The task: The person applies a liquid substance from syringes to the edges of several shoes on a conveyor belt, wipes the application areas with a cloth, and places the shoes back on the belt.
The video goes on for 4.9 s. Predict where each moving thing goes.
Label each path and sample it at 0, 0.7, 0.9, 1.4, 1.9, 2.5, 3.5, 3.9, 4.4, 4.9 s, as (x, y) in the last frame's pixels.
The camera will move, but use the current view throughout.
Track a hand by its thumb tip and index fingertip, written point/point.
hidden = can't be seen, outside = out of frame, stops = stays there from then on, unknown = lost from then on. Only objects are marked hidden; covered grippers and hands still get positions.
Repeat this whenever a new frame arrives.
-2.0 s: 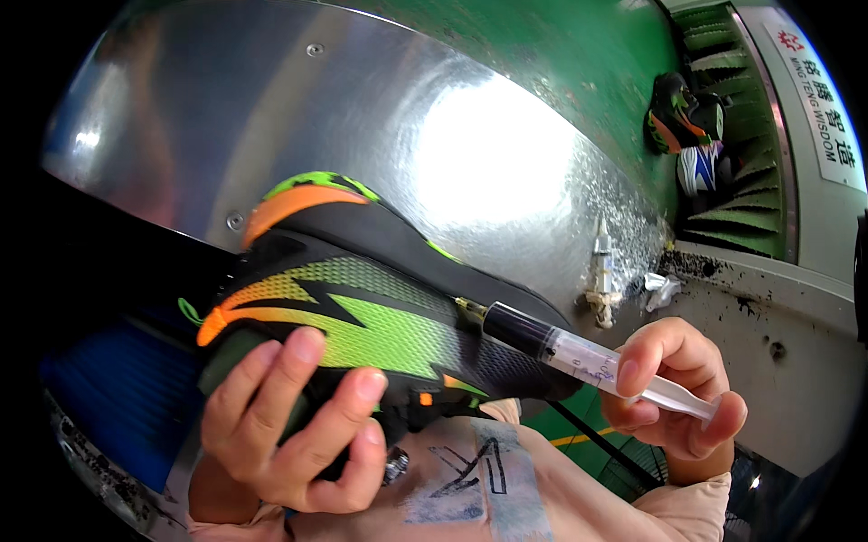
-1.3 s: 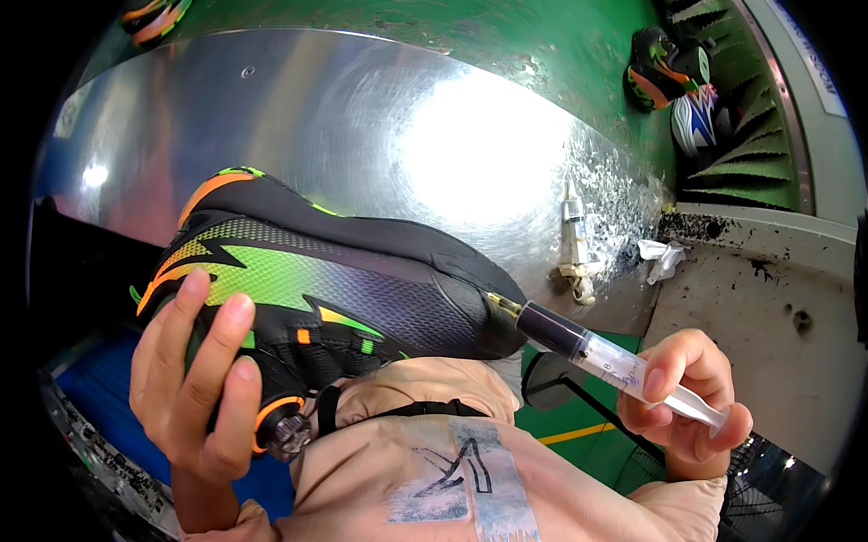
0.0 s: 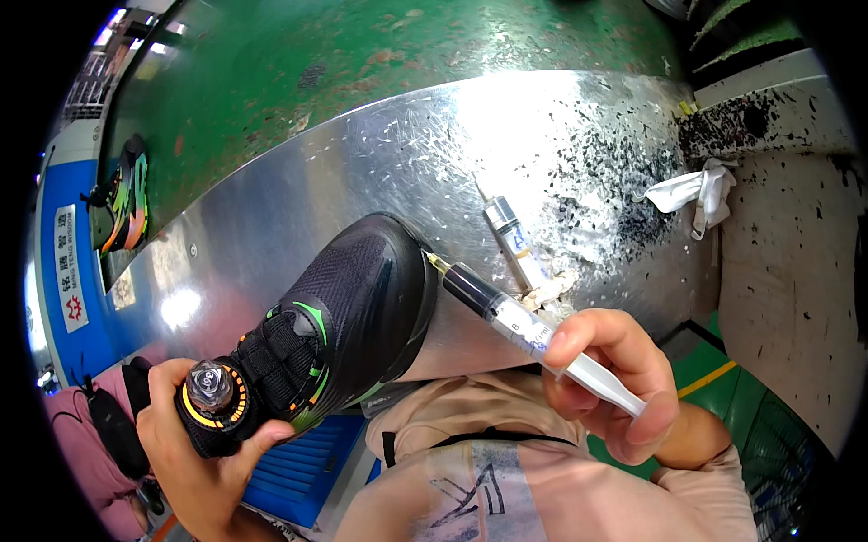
black, green and orange sneaker on a last: (325, 332) (346, 344) (348, 343) (347, 351) (274, 351) (286, 362) (298, 373) (299, 367) (299, 359) (302, 361)
syringe with black liquid: (522, 327) (472, 424) (458, 440) (437, 474) (688, 248) (681, 189) stops
clear syringe with cloth-wrapped plunger: (518, 251) (518, 251) (518, 251) (518, 251) (518, 251) (518, 251) (588, 318) (455, 444) (244, 380) (237, 427)
left hand: (294, 427)/(193, 379) (307, 419)/(230, 397) (309, 415)/(241, 387) (301, 410)/(237, 386) (177, 366)/(144, 317) (226, 420)/(117, 255) (334, 459)/(330, 445) (339, 468)/(338, 456) (348, 475)/(346, 461) (349, 472)/(347, 461)
right hand: (678, 423)/(527, 320) outside/(491, 389) outside/(469, 416) outside/(435, 468) (635, 346)/(665, 274) (584, 344)/(552, 298) (568, 377)/(597, 292) outside/(562, 363) outside/(236, 362) outside/(312, 385)

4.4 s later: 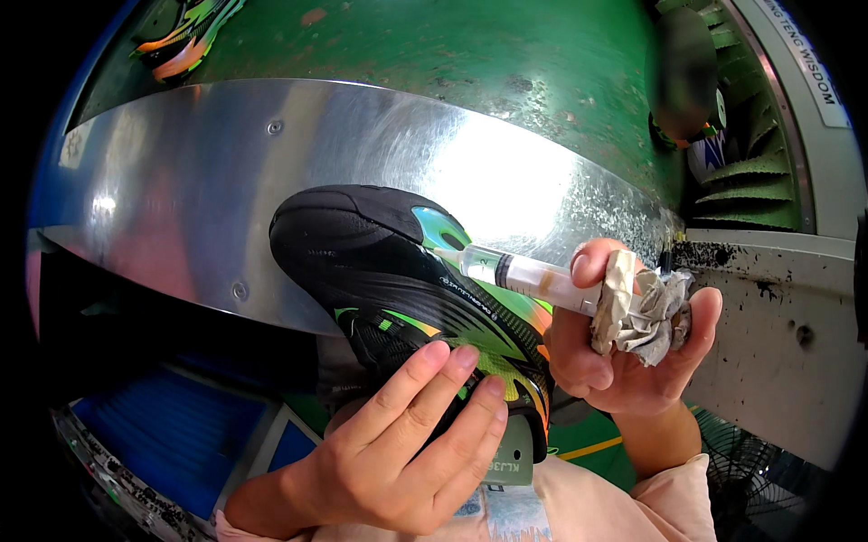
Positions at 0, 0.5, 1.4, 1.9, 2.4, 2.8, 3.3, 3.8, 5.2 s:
black, green and orange sneaker on a last: (414, 309) (411, 312) (417, 343) (414, 335) (411, 322) (405, 317) (412, 310) (411, 307) (548, 301)
clear syringe with cloth-wrapped plunger: (570, 291) (561, 337) (622, 406) (603, 420) (537, 374) (527, 364) (524, 372) (495, 387) (662, 351)
left hand: (472, 438)/(488, 416) (464, 436)/(476, 421) (413, 440)/(430, 433) (421, 448)/(441, 439) (435, 442)/(449, 436) (444, 442)/(458, 433) (455, 450)/(467, 435) (461, 449)/(473, 434) (521, 371)/(531, 314)
right hand: (761, 297)/(564, 273) (745, 382)/(548, 319) (734, 413)/(610, 396) (746, 411)/(604, 406) (621, 291)/(573, 322) (601, 327)/(611, 281) (612, 381)/(644, 288) (459, 393)/(573, 338) (692, 414)/(602, 384)

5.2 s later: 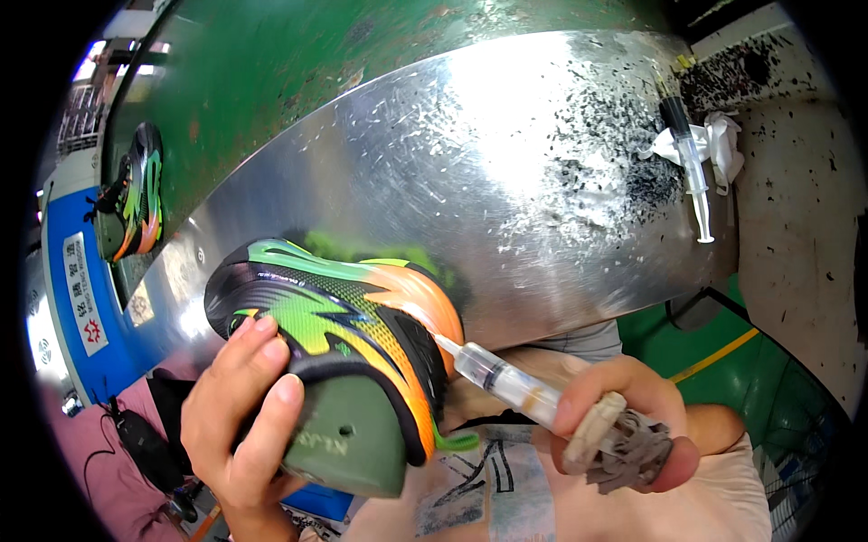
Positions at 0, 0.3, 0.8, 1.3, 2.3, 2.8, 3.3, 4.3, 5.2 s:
black, green and orange sneaker on a last: (339, 339) (366, 308) (343, 301) outside outside stops
black, green and orange sneaker on a last: (132, 196) (132, 196) (132, 196) (133, 195) (136, 193) (161, 353) (186, 377) hidden (341, 350)
clear syringe with cloth-wrapped plunger: (542, 404) (581, 371) (566, 381) (588, 261) (615, 226) (593, 197) (579, 216) (579, 231) (644, 271)
left hand: (335, 422)/(290, 376) (312, 369)/(272, 225) (278, 306)/(236, 159) outside (139, 201)/(123, 216) (195, 355)/(154, 333) (214, 440)/(98, 353) unknown
right hand: (709, 472)/(533, 405) (738, 447)/(543, 367) (668, 523)/(538, 383) (553, 377)/(570, 275) (601, 257)/(607, 209) (572, 237)/(584, 177) (550, 260)/(566, 194) (535, 299)/(545, 206) (594, 326)/(604, 264)

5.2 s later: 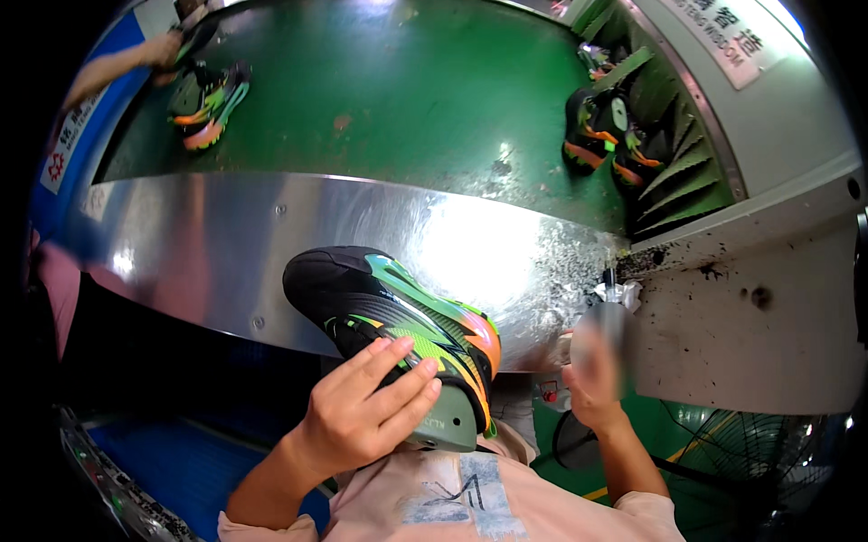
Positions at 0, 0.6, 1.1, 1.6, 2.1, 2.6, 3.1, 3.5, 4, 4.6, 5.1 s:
black, green and orange sneaker on a last: (400, 339) (390, 338) (388, 339) (390, 354) (385, 364) (392, 361) (391, 346) (388, 339) (387, 335) (391, 335) (405, 346)
clear syringe with cloth-wrapped plunger: (586, 339) (481, 286) (459, 303) (518, 361) (546, 393) (527, 394) (451, 322) (438, 323) (438, 324) (450, 349) (553, 382)
left hand: (409, 399)/(430, 384) (423, 410)/(440, 395) (422, 417)/(437, 400) (404, 430)/(419, 421) (391, 438)/(404, 433) (399, 438)/(414, 430) (405, 435)/(418, 427) (405, 428)/(420, 420) (405, 426)/(417, 408) (406, 425)/(419, 410) (416, 407)/(429, 393)
right hand: (555, 367)/(565, 336) (601, 240)/(464, 273) (559, 287)/(451, 294) (633, 358)/(515, 359) (655, 391)/(542, 392) (603, 382)/(530, 386) (425, 253)/(442, 329) (414, 256)/(421, 279) (414, 274)/(436, 271) (419, 337)/(464, 330) (661, 390)/(544, 385)

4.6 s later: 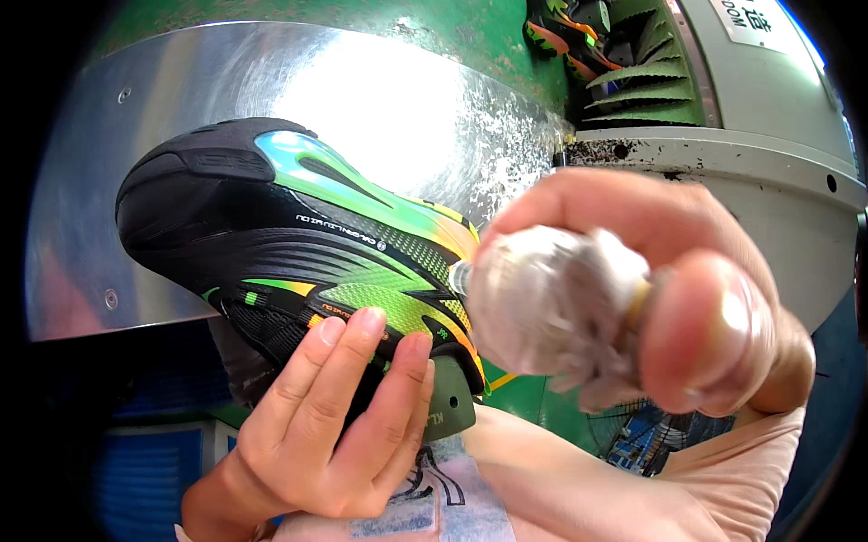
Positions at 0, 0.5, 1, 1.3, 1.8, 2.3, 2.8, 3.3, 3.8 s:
black, green and orange sneaker on a last: (305, 257) (333, 273) (387, 224) (473, 189) (482, 169) (399, 152) (386, 195) (387, 228) (312, 298)
syringe with black liquid: (562, 188) (562, 188) (562, 188) (562, 188) (562, 188) (562, 188) (555, 192) (552, 269) (576, 249)
clear syringe with cloth-wrapped plunger: (536, 298) (567, 297) (557, 255) (578, 241) (578, 240) (583, 216) (498, 215) stops
left hand: (398, 407)/(404, 376) (401, 376)/(420, 350) (421, 296)/(442, 210) (451, 219)/(515, 88) (485, 125)/(478, 30) (381, 37)/outside (192, 252)/outside (279, 282)/(322, 124) (289, 361)/(299, 351)
right hand: (726, 356)/(499, 246) (695, 307)/(545, 298) (643, 275)/(527, 266) (633, 272)/(537, 240) (619, 316)/(549, 246) (591, 291)/(573, 200) (540, 237)/(550, 207) (549, 317)/(541, 268) (609, 259)/(578, 234)

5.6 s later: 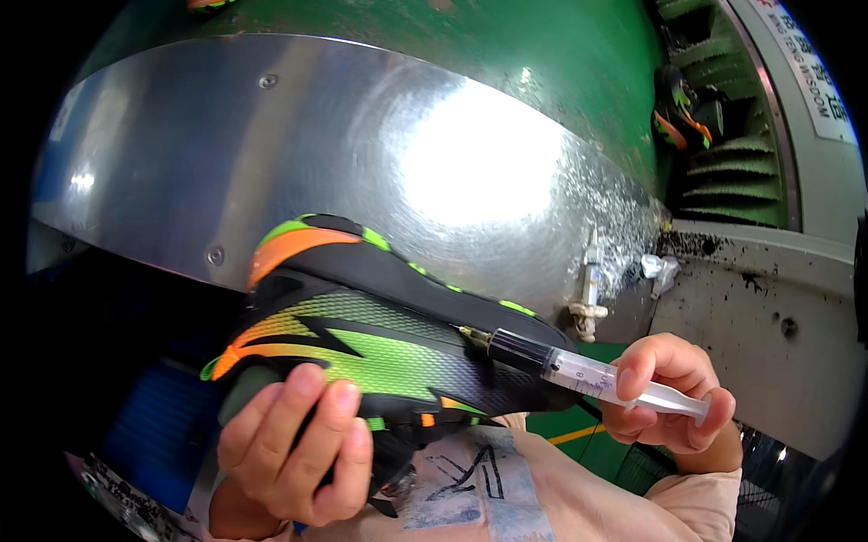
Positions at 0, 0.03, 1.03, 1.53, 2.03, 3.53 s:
black, green and orange sneaker on a last: (387, 339) (385, 340) (488, 309) (506, 276) (534, 266) (580, 302)
syringe with black liquid: (586, 375) (592, 381) (643, 350) (662, 317) (668, 311) (630, 379)
left hand: (350, 432)/(355, 428) (345, 433)/(349, 430) (389, 384)/(400, 274) (425, 355)/(399, 204) (487, 350)/(425, 250) (542, 340)/(519, 316)
right hand: (757, 403)/(585, 375) (757, 411)/(589, 381) (720, 378)/(624, 353) (698, 357)/(613, 324) (695, 367)/(619, 320) (584, 492)/(581, 400)

